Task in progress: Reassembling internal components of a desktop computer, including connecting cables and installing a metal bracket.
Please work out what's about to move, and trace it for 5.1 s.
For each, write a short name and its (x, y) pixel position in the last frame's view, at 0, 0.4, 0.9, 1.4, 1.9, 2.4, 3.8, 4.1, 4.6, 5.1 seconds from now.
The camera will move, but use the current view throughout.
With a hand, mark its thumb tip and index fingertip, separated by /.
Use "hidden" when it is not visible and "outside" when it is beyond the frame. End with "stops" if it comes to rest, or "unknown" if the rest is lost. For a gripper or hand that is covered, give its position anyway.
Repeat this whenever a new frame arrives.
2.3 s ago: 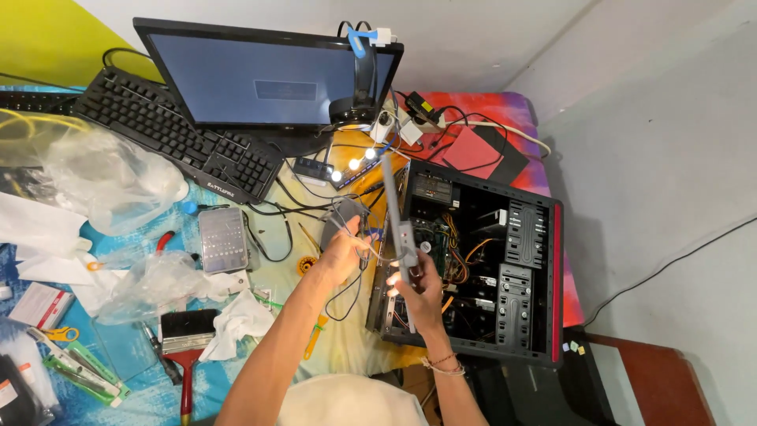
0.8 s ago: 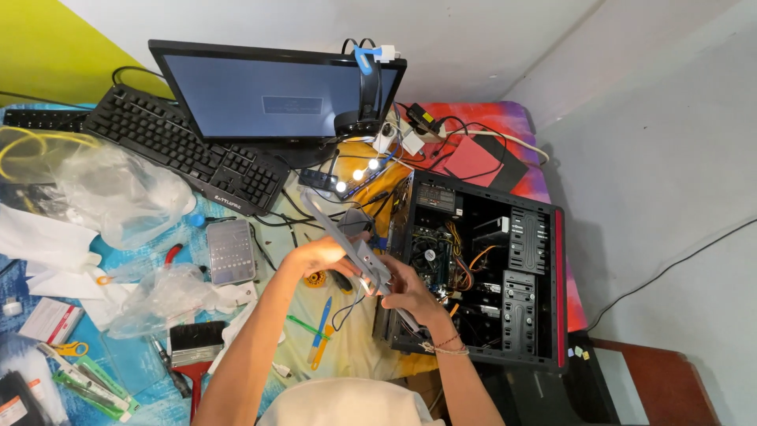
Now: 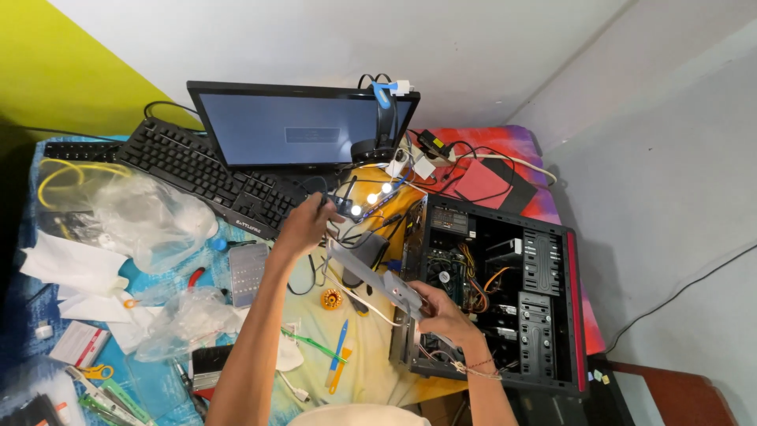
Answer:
grey folding LED lamp: (388, 288) (381, 285) (363, 261) (360, 268) (376, 288) (426, 280) (464, 231) (462, 225) (465, 231) (462, 244)
short black USB cable: (315, 199) (206, 151) (253, 144) (283, 199) stops
left hand: (331, 205)/(338, 211) (226, 165)/(233, 157) (250, 166)/(257, 163) (264, 247)/(268, 229) (334, 323)/(338, 311) (409, 322)/(402, 307) (427, 301)/(423, 294) (452, 296)/(449, 290) (472, 296)/(471, 291) (477, 301)/(476, 296)
right hand: (420, 327)/(399, 293) (391, 320)/(376, 288) (367, 305)/(354, 268) (363, 308)/(349, 272) (382, 338)/(384, 294) (443, 328)/(445, 287) (485, 271)/(492, 241) (479, 261)/(489, 236) (506, 250)/(498, 230) (507, 257)/(496, 237)

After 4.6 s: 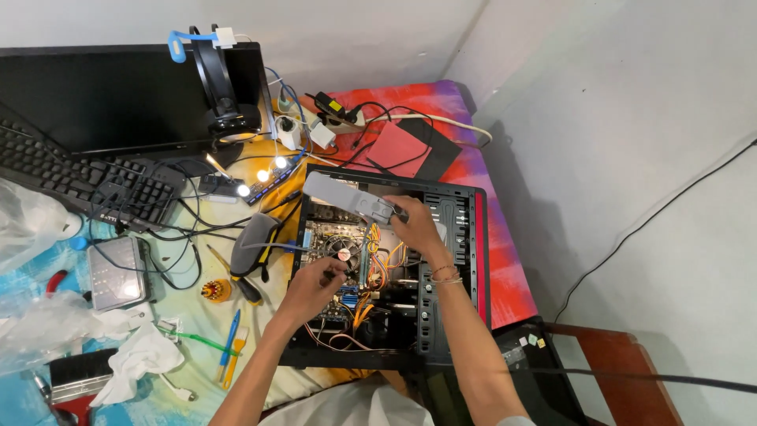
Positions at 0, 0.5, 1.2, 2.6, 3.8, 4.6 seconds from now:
grey folding LED lamp: (361, 202) (360, 217) (370, 231) stops
left hand: (341, 275)/(345, 269) (353, 279)/(357, 274) (423, 330)/(428, 327) (523, 297)/(503, 284) (523, 297)/(507, 283) (497, 244)/(483, 233)
right hand: (393, 219)/(382, 198) (396, 227)/(383, 206) (475, 345)/(486, 312) (505, 299)/(487, 306) (511, 301)/(511, 311) (522, 301)/(511, 315)

